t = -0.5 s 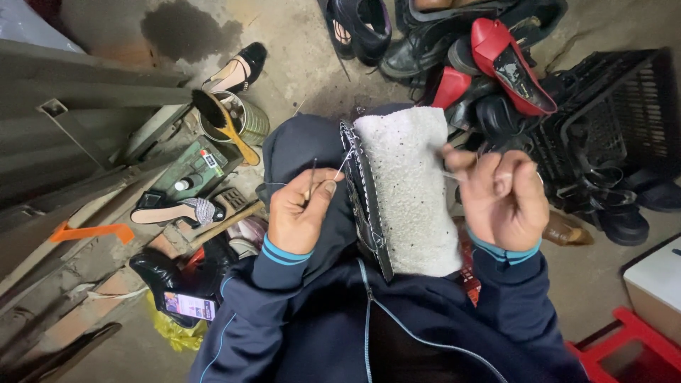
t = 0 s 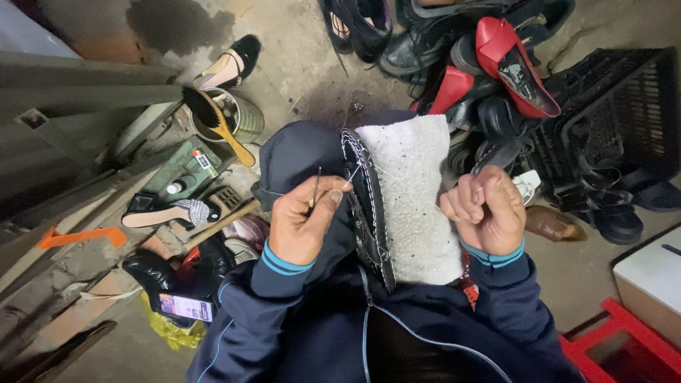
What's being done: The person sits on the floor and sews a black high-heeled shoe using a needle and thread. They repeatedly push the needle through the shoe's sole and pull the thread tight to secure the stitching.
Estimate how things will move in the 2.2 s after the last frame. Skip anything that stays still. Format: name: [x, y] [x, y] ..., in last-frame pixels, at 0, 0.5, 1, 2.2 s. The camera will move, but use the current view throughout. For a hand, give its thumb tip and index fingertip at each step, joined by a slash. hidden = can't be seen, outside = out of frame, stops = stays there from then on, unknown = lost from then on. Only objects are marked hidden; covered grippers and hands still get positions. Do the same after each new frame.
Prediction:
black shoe with white stitching: [368, 209] [368, 209] [370, 207] [403, 229]
metal sewing awl needle: [316, 188] [329, 194] hidden hidden
left hand: [335, 193]/[346, 186] [346, 190]/[360, 184] [338, 198]/[349, 183] [395, 234]/[420, 222]
right hand: [495, 176]/[483, 201] [487, 174]/[478, 198] [378, 185]/[387, 172] [442, 243]/[440, 221]

